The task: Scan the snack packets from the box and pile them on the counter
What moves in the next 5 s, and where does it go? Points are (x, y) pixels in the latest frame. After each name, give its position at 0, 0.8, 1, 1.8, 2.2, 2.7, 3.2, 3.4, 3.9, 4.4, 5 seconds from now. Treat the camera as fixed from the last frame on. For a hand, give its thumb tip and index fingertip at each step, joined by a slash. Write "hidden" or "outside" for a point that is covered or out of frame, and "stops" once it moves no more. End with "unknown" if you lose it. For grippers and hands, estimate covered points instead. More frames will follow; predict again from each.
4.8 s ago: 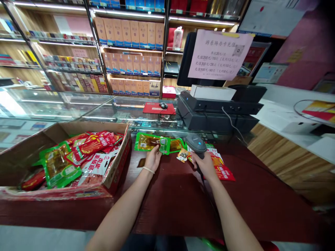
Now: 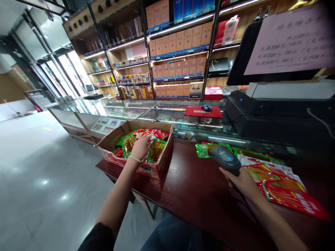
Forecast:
gray barcode scanner: (226, 159) (250, 153) (256, 153) (253, 154) (251, 154) (250, 154) (249, 153) (250, 153) (254, 153) (256, 152) (234, 157)
long green snack packet: (210, 150) (223, 151) (222, 150) (213, 160) (207, 142) (197, 145) (199, 147) (205, 149) (214, 146) (208, 143) (198, 142)
left hand: (151, 142)/(153, 136) (213, 149)/(214, 147) (215, 153)/(219, 150) (213, 165)/(208, 157) (206, 146)/(206, 143) (198, 141)/(206, 144) (200, 145)/(207, 145) (204, 148)/(207, 143) (210, 153)/(210, 141) (205, 143)/(205, 142) (200, 144)/(198, 145)
right hand: (220, 168)/(228, 176) (242, 160)/(248, 167) (248, 159)/(253, 166) (244, 160)/(250, 166) (243, 160)/(248, 167) (241, 160)/(247, 168) (241, 160)/(247, 167) (241, 160)/(247, 167) (244, 159)/(250, 168) (246, 159)/(249, 166) (229, 165)/(232, 159)

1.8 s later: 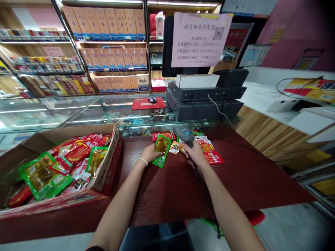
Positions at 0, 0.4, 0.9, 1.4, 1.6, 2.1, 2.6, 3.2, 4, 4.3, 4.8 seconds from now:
gray barcode scanner: (185, 135) (184, 136) (183, 136) (183, 136) (183, 136) (185, 135) (186, 134) (174, 143) (183, 137) (180, 139) (180, 138)
long green snack packet: (161, 149) (153, 134) (145, 141) (148, 142) (154, 142) (160, 137) (155, 135) (148, 136) (142, 107) (91, 121) (73, 147)
left hand: (162, 154)/(158, 147) (152, 139)/(153, 135) (144, 136)/(153, 136) (148, 139)/(154, 137) (152, 141)/(154, 135) (156, 144)/(156, 133) (151, 137)/(151, 135) (148, 138)/(146, 140) (139, 122)/(137, 118) (77, 133)/(80, 121) (94, 140)/(96, 133)
right hand: (180, 143)/(185, 146) (179, 143)/(184, 147) (179, 143)/(184, 148) (179, 144)/(184, 148) (178, 143)/(184, 147) (180, 142)/(185, 148) (181, 141)/(184, 146) (171, 151)/(174, 144) (177, 146)/(183, 153) (174, 148)/(181, 157) (175, 146)/(180, 155)

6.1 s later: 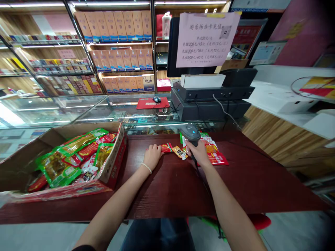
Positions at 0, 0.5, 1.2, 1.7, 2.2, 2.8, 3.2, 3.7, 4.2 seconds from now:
gray barcode scanner: (191, 133) (187, 136) (174, 146) (180, 141) (183, 137) (181, 137) (194, 133) (196, 133) (189, 135)
narrow red snack packet: (165, 148) (147, 147) (154, 144) (154, 137) (87, 135) (94, 146) stops
small yellow snack packet: (180, 153) (180, 153) (180, 153) (180, 153) (180, 153) (180, 153) (182, 155) (179, 152) (161, 142)
left hand: (162, 153)/(159, 150) (143, 142)/(147, 144) (150, 149)/(151, 147) (149, 145)/(150, 141) (84, 145)/(86, 136) (118, 145)/(122, 137) (176, 153)/(179, 149) (172, 154)/(176, 149) (162, 142)/(159, 138)
right hand: (185, 140)/(188, 146) (180, 143)/(185, 150) (173, 154)/(172, 146) (176, 150)/(179, 151) (177, 146)/(182, 153) (177, 146)/(183, 149) (190, 141)/(193, 143) (192, 139)/(195, 141) (185, 142)/(188, 143)

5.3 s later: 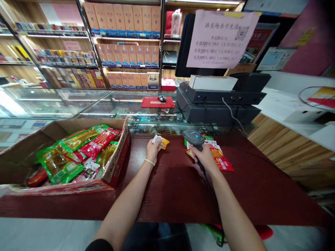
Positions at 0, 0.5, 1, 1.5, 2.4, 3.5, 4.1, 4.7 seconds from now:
gray barcode scanner: (194, 138) (178, 150) (181, 148) (187, 144) (248, 159) (226, 174) (180, 183) (188, 183)
small yellow snack packet: (161, 142) (154, 139) (155, 138) (135, 139) (91, 142) stops
large red snack packet: (224, 164) (224, 164) (224, 164) (224, 164) (224, 164) (168, 148) (151, 148) (155, 147)
left hand: (161, 139)/(158, 139) (153, 137)/(153, 135) (155, 135)/(154, 133) (96, 135)/(97, 126) (196, 153)/(198, 145) (168, 153)/(167, 150) (153, 155)/(150, 151) (149, 160)/(149, 153)
right hand: (189, 145)/(194, 150) (177, 161)/(175, 152) (180, 158)/(180, 153) (182, 154)/(190, 160) (239, 166)/(243, 172) (216, 184)/(222, 188) (178, 197)/(179, 179) (183, 196)/(183, 182)

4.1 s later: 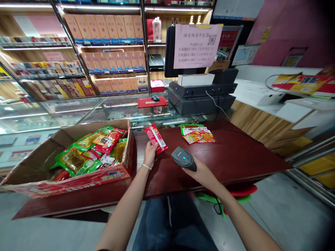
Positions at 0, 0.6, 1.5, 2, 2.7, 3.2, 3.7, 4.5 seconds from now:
gray barcode scanner: (184, 158) (190, 156) (183, 146) (217, 145) (231, 146) (221, 147) (188, 151) (189, 151)
large red snack packet: (156, 139) (161, 133) (113, 138) (119, 152) stops
orange and red snack packet: (193, 137) (193, 137) (193, 137) (193, 137) (198, 138) (175, 135) (162, 138) (164, 141)
left hand: (158, 143)/(155, 142) (159, 142)/(157, 138) (107, 144)/(111, 139) (174, 137)/(177, 133) (195, 142)/(193, 137) (174, 138)/(173, 139) (163, 144)/(160, 142) (165, 147)/(164, 143)
right hand: (184, 168)/(182, 156) (187, 165)/(186, 157) (179, 157)/(182, 155) (213, 153)/(216, 155) (226, 152)/(230, 157) (217, 155)/(220, 158) (187, 159)/(188, 151) (186, 160)/(189, 159)

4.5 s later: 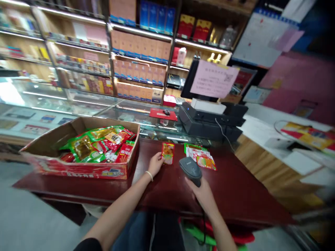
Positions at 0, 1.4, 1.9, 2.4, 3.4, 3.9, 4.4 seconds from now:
gray barcode scanner: (191, 169) (209, 163) (245, 174) (241, 175) (203, 169) (187, 167) (195, 166)
orange and red snack packet: (167, 153) (78, 154) stops
orange and red snack packet: (206, 162) (206, 162) (213, 163) (214, 169) (166, 157) (167, 155) (168, 155)
left hand: (167, 159)/(167, 155) (175, 149)/(177, 145) (209, 168)/(211, 160) (210, 167)/(208, 167) (162, 154)/(161, 152) (166, 160)/(163, 155) (166, 156)/(166, 152)
right hand: (187, 178)/(189, 178) (204, 169)/(207, 172) (238, 178)/(239, 183) (235, 179)/(236, 183) (198, 177)/(200, 180) (183, 176)/(184, 175) (189, 174)/(193, 177)

